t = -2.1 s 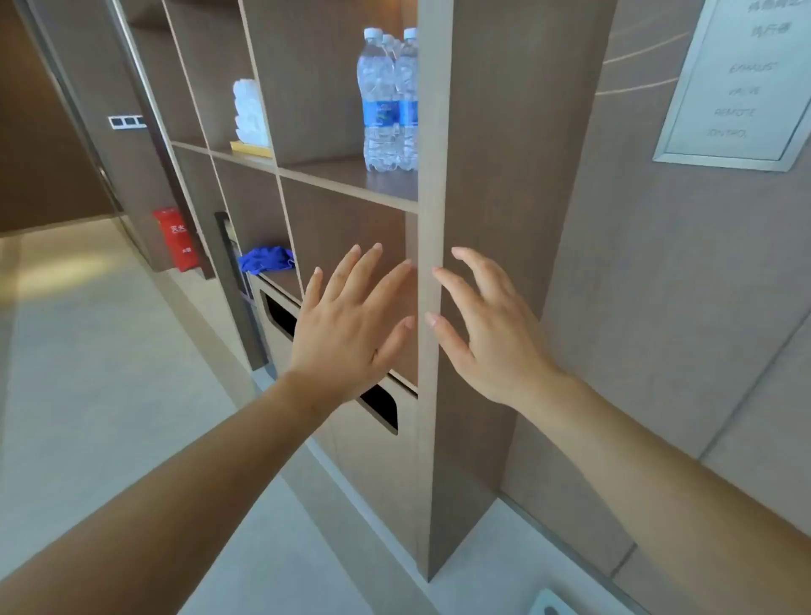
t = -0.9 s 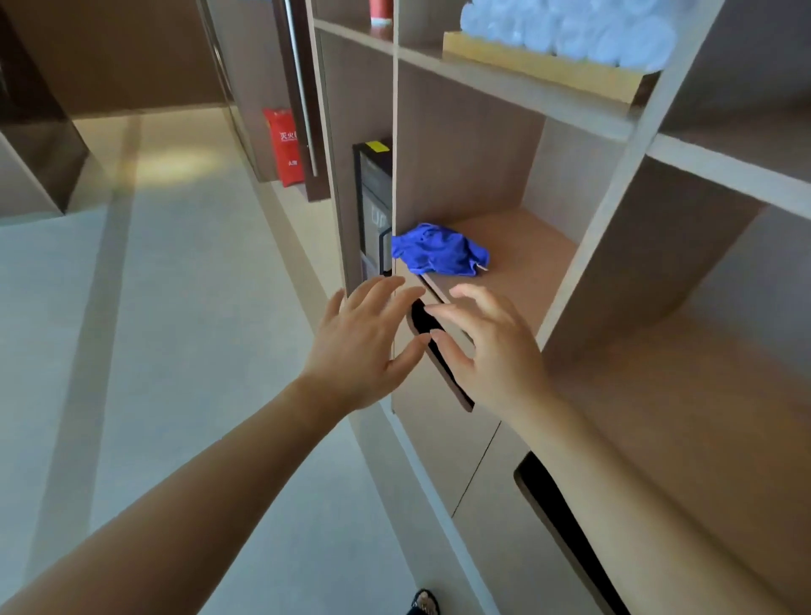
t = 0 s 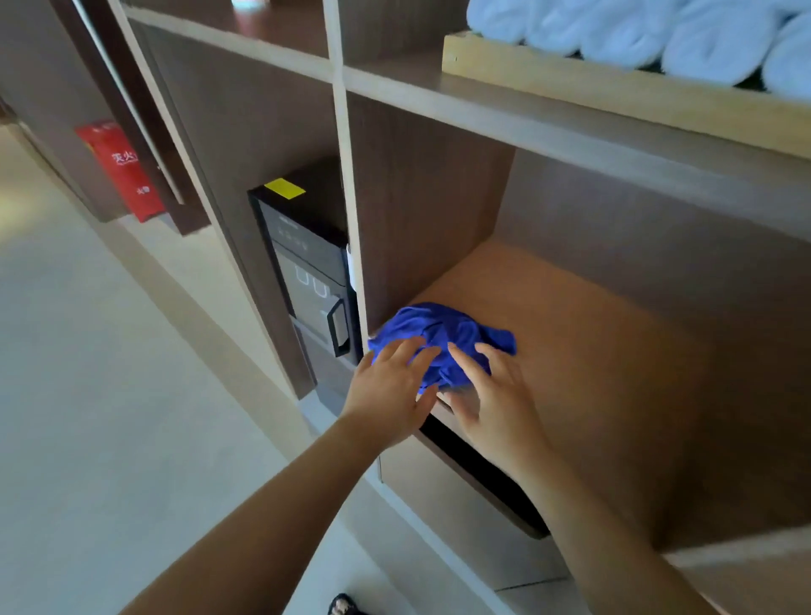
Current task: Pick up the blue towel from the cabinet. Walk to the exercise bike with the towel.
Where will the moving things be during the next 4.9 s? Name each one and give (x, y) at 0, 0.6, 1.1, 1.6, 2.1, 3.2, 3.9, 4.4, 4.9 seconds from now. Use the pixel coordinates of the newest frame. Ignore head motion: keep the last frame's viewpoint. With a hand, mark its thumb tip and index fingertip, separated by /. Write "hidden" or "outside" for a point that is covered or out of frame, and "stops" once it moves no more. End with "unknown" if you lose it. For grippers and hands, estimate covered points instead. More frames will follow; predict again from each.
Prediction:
blue towel: (442, 340) (438, 344) (404, 361) (109, 408) outside outside hidden hidden hidden
left hand: (436, 381)/(436, 341) (424, 367)/(429, 325) (364, 374)/(380, 350) (52, 435)/(68, 392) outside unknown
right hand: (446, 392)/(453, 348) (447, 371)/(458, 322) (419, 371)/(415, 349) (136, 399)/(117, 387) outside unknown

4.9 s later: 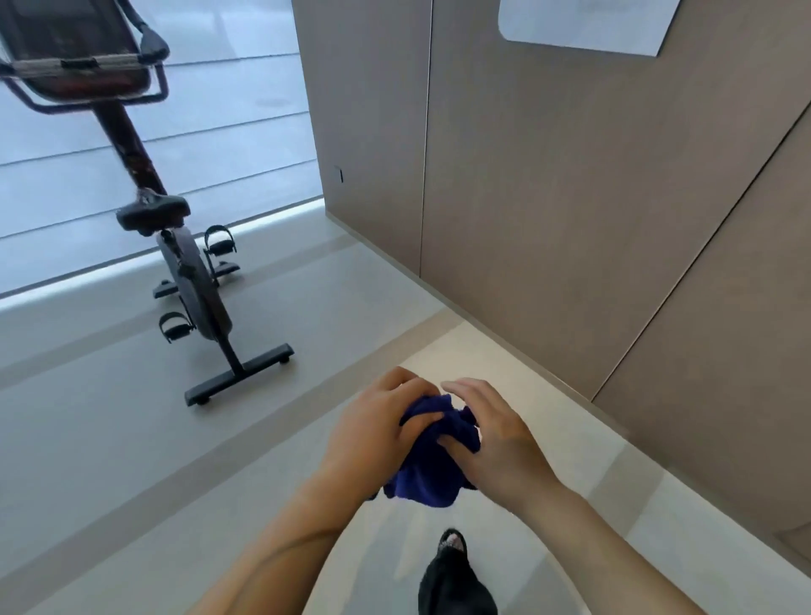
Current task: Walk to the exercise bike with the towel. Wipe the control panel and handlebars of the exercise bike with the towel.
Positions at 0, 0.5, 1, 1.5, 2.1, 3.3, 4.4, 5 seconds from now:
blue towel: (428, 457) (397, 229) (346, 160) (310, 115) (276, 108) (212, 82) (193, 45) (163, 20)
left hand: (439, 406)/(445, 403) (386, 212)/(391, 211) (337, 146)/(340, 146) (302, 102)/(305, 102) (263, 101)/(268, 95) (204, 65)/(204, 63) (174, 25)/(176, 22) outside
right hand: (441, 431)/(435, 393) (404, 222)/(397, 212) (350, 146)/(345, 145) (314, 110)/(309, 102) (276, 101)/(268, 100) (213, 77)/(207, 71) (189, 44)/(183, 29) outside

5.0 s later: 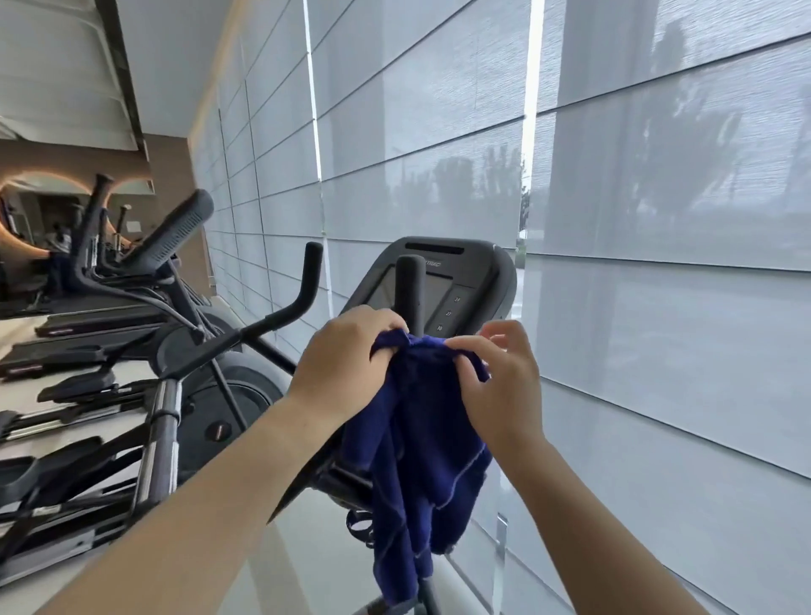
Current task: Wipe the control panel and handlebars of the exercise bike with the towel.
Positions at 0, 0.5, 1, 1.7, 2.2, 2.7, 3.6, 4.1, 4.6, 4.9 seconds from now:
blue towel: (416, 444) (352, 427) (376, 399) (396, 384) (378, 370) (386, 395) (378, 414) (365, 430) (367, 446) (350, 446)
left hand: (387, 341)/(408, 333) (347, 367)/(362, 341) (366, 315)/(383, 283) (365, 293)/(407, 245) (362, 304)/(396, 243) (357, 300)/(400, 245) (375, 315)/(398, 264) (354, 345)/(353, 359) (369, 371)/(390, 347) (342, 362)/(368, 353)
right hand: (464, 356)/(445, 345) (338, 387)/(382, 333) (404, 334)/(402, 301) (379, 301)/(405, 254) (391, 329)/(402, 273) (406, 360)/(407, 310) (388, 366)/(390, 313) (349, 383)/(369, 346) (360, 398)/(376, 357) (326, 411)/(346, 362)

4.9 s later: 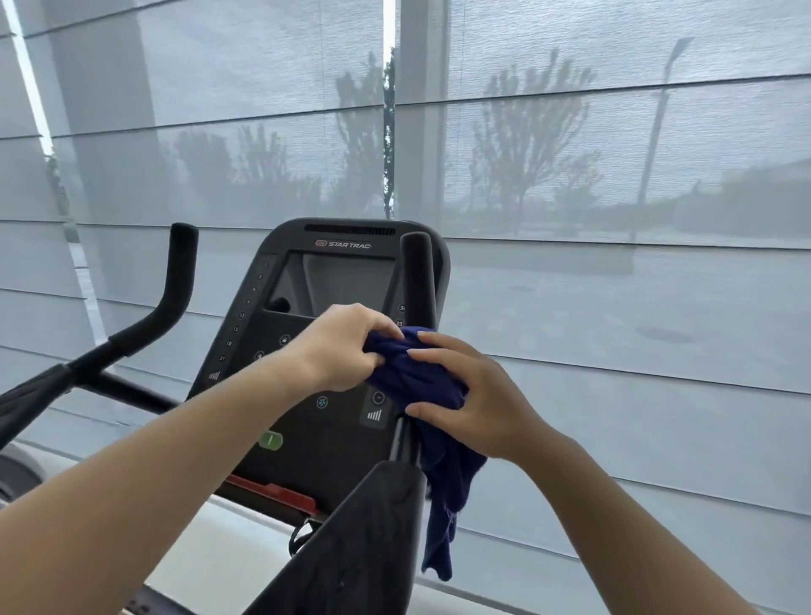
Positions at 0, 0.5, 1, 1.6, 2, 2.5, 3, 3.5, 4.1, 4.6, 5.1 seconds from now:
blue towel: (440, 434) (433, 423) (438, 431) (441, 479) (439, 492) (418, 412) (406, 378) (398, 387) (391, 396) (380, 429) (367, 575)
left hand: (378, 355)/(405, 337) (400, 359)/(406, 355) (406, 360)/(413, 364) (385, 423)/(399, 401) (425, 427)/(415, 396) (386, 329)/(409, 303) (409, 276)/(419, 218) (418, 294)/(419, 220) (421, 279)/(417, 222) (384, 373)/(401, 357) (348, 432)/(368, 397)
right hand: (406, 408)/(404, 350) (430, 382)/(415, 344) (434, 374)/(403, 350) (440, 453)/(436, 407) (435, 451)/(424, 409) (447, 362)/(428, 338) (434, 294)/(420, 278) (413, 360)/(417, 317) (403, 385)/(401, 348) (392, 410)/(380, 380) (341, 486)/(337, 427)

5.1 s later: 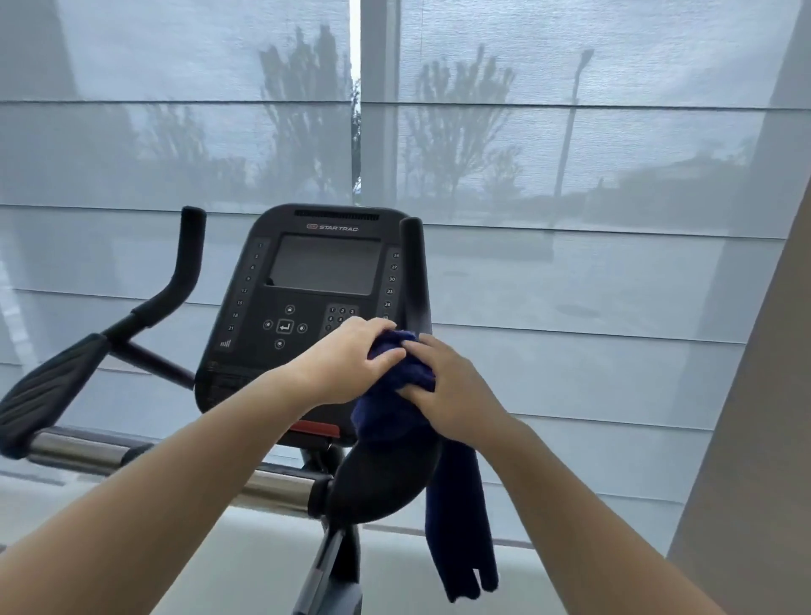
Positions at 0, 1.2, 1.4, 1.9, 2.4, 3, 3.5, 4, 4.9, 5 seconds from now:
blue towel: (418, 429) (417, 460) (407, 469) (408, 481) (417, 461) (408, 459) (413, 428) (409, 535) (397, 523) (387, 529)
left hand: (399, 347)/(402, 329) (379, 432)/(386, 408) (351, 443)/(363, 399) (365, 426)/(371, 385) (384, 420)/(383, 391) (380, 456)/(390, 405) (387, 407)/(401, 371) (340, 514)/(379, 455) (384, 513)/(386, 433) (365, 527)/(380, 453)
right hand: (399, 378)/(388, 346) (410, 463)/(390, 398) (431, 484)/(418, 415) (414, 419)/(394, 402) (397, 415)/(392, 375) (416, 451)/(400, 413) (423, 396)/(404, 380) (399, 516)/(379, 477) (401, 508)/(383, 468) (385, 518)/(381, 489)

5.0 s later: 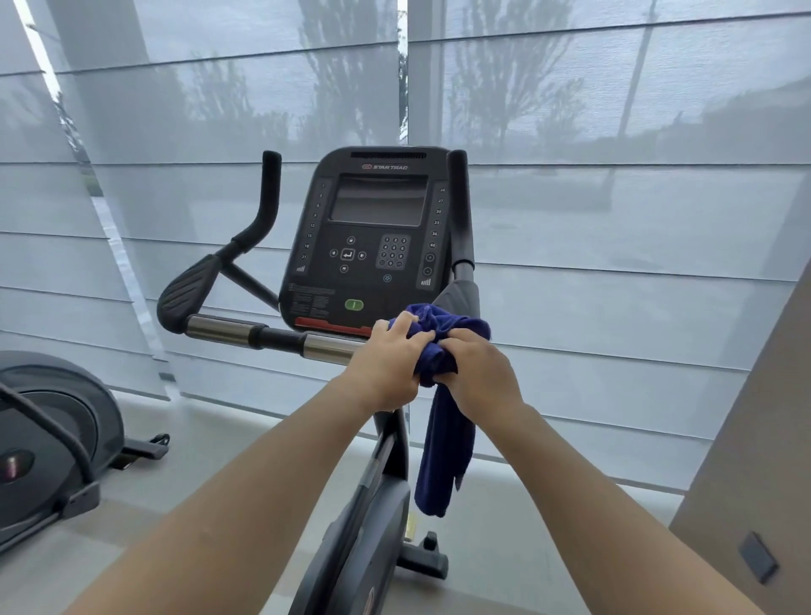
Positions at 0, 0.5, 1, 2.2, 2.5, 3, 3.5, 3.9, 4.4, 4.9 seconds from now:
blue towel: (437, 374) (375, 407) (375, 387) (325, 393) (302, 436) (276, 481) (262, 444) (304, 418) (310, 398) (288, 405)
left hand: (422, 372)/(432, 326) (362, 379)/(379, 328) (386, 381)/(387, 339) (271, 306)/(297, 302) (251, 312)/(286, 309) (293, 409)/(318, 386) (302, 332)/(299, 342) (287, 317)/(262, 324) (319, 356)/(339, 315) (283, 360)/(296, 325)
right hand: (436, 365)/(433, 349) (375, 384)/(397, 326) (378, 361)/(392, 315) (382, 375)/(368, 365) (373, 390)/(352, 388) (324, 371)/(301, 362) (291, 402)/(322, 396) (373, 339)/(355, 330) (315, 375)/(352, 316) (313, 353)/(315, 328)

